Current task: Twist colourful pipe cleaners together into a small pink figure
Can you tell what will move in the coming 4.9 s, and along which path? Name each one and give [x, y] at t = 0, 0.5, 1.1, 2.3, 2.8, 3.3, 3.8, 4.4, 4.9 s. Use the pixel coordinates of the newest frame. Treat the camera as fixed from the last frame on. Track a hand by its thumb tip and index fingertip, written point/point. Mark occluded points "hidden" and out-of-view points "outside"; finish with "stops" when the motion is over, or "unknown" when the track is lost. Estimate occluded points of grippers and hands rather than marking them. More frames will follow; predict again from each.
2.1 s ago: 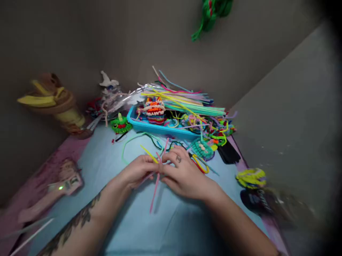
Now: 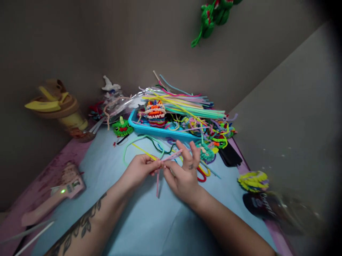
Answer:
pink, lilac and yellow pipe cleaner star: [161, 164] [159, 162] [166, 179] [165, 173] [167, 179] [163, 168] [162, 166] [161, 168] [163, 163]
left hand: [165, 162]/[162, 167] [163, 162]/[159, 167] [172, 184]/[166, 188] [169, 176]/[164, 179] [171, 183]/[165, 186] [167, 171]/[162, 173] [165, 165]/[163, 170] [164, 165]/[161, 168] [166, 160]/[162, 161]
right hand: [166, 166]/[163, 165] [182, 160]/[178, 159] [172, 166]/[168, 169] [167, 163]/[165, 156] [166, 162]/[167, 166] [167, 167]/[162, 168] [166, 167]/[163, 170] [167, 172]/[163, 172] [168, 163]/[167, 162]

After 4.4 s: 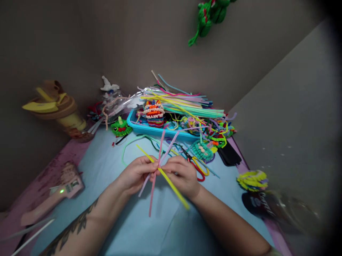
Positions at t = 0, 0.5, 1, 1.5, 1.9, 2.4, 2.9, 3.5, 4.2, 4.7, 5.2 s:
pink, lilac and yellow pipe cleaner star: [159, 168] [161, 163] [161, 165] [162, 162] [162, 163] [162, 163] [162, 164] [164, 164] [166, 159] [168, 156] [164, 161]
left hand: [161, 166]/[159, 168] [163, 160]/[160, 161] [164, 165]/[162, 165] [165, 162]/[160, 163] [164, 164]/[159, 164] [162, 163]/[163, 159] [162, 164]/[159, 160] [163, 167]/[162, 163] [163, 163]/[162, 167] [161, 161]/[160, 159] [163, 163]/[161, 165]
right hand: [165, 172]/[161, 172] [165, 163]/[165, 162] [162, 160]/[164, 159] [164, 164]/[163, 165] [162, 164]/[162, 167] [162, 165]/[160, 165] [161, 167]/[160, 165] [163, 163]/[165, 165] [166, 157]/[167, 163] [168, 154]/[173, 161] [164, 160]/[164, 168]

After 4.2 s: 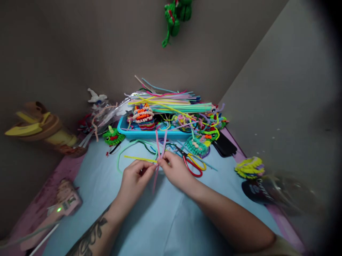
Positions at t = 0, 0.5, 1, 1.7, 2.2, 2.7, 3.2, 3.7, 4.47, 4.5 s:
pink, lilac and yellow pipe cleaner star: [159, 161] [160, 158] [157, 164] [155, 165] [152, 168] [152, 167] [151, 168] [154, 163] stops
left hand: [155, 166]/[155, 170] [153, 164]/[154, 163] [156, 166]/[155, 168] [156, 163]/[152, 167] [157, 163]/[156, 166] [155, 164]/[155, 165] [155, 164]/[151, 164] [157, 165]/[157, 163] stops
right hand: [159, 160]/[160, 165] [159, 157]/[166, 162] [156, 163]/[157, 170] [157, 161]/[157, 161] [156, 168]/[156, 170] [160, 165]/[151, 165] [154, 168]/[150, 169] [153, 163]/[154, 164] stops

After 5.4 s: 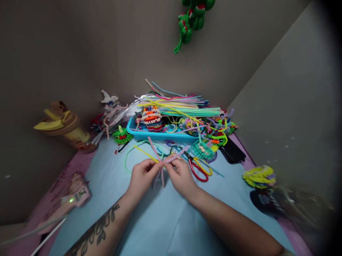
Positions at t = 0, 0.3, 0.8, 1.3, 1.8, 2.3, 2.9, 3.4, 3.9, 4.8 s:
left hand: [163, 163]/[160, 170] [162, 164]/[159, 168] [158, 163]/[156, 163] [162, 168]/[153, 161] [162, 163]/[158, 163] [160, 164]/[160, 164] [162, 165]/[159, 163] [161, 164]/[160, 161] [167, 171]/[167, 165] [161, 174]/[157, 173]
right hand: [165, 162]/[162, 167] [159, 166]/[162, 168] [161, 164]/[162, 165] [161, 165]/[163, 166] [161, 163]/[160, 166] [162, 163]/[160, 167] [162, 164]/[160, 168] [160, 165]/[158, 168] [165, 160]/[166, 164] [165, 161]/[165, 163]

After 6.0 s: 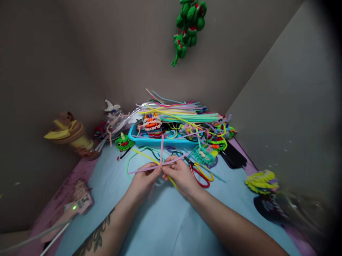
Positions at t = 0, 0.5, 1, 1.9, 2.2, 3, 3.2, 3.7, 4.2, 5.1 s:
pink, lilac and yellow pipe cleaner star: [161, 166] [161, 169] [162, 168] [163, 168] [168, 167] [167, 187] [177, 191] [175, 193] [173, 195] [169, 195]
left hand: [163, 167]/[163, 170] [162, 168]/[158, 172] [162, 168]/[159, 172] [162, 168]/[159, 169] [147, 158]/[148, 157] [154, 176]/[150, 179] [151, 174]/[152, 164] [169, 211]/[171, 209] [171, 206]/[171, 199] [167, 212]/[168, 207]
right hand: [160, 168]/[166, 163] [158, 170]/[160, 172] [159, 167]/[160, 171] [161, 167]/[164, 171] [167, 167]/[172, 170] [179, 198]/[180, 193] [190, 213]/[191, 210] [202, 173]/[198, 170] [205, 174]/[205, 172] unknown

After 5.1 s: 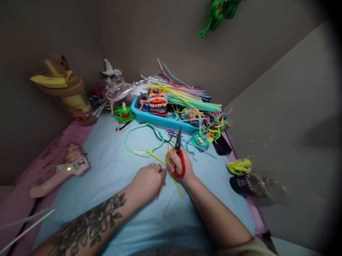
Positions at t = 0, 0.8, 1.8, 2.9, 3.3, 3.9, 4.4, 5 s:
pink, lilac and yellow pipe cleaner star: [166, 168] [167, 169] [167, 167] [172, 157] [183, 152] [179, 132] [166, 141] [162, 144]
red and yellow scissors: hidden [176, 155] [175, 154] [208, 161] stops
left hand: [163, 181]/[163, 177] [162, 179]/[163, 177] [162, 181]/[162, 178] [162, 162]/[158, 165] [169, 155]/[166, 156] [158, 140]/[149, 132] [164, 143]/[164, 142] [166, 141]/[159, 149]

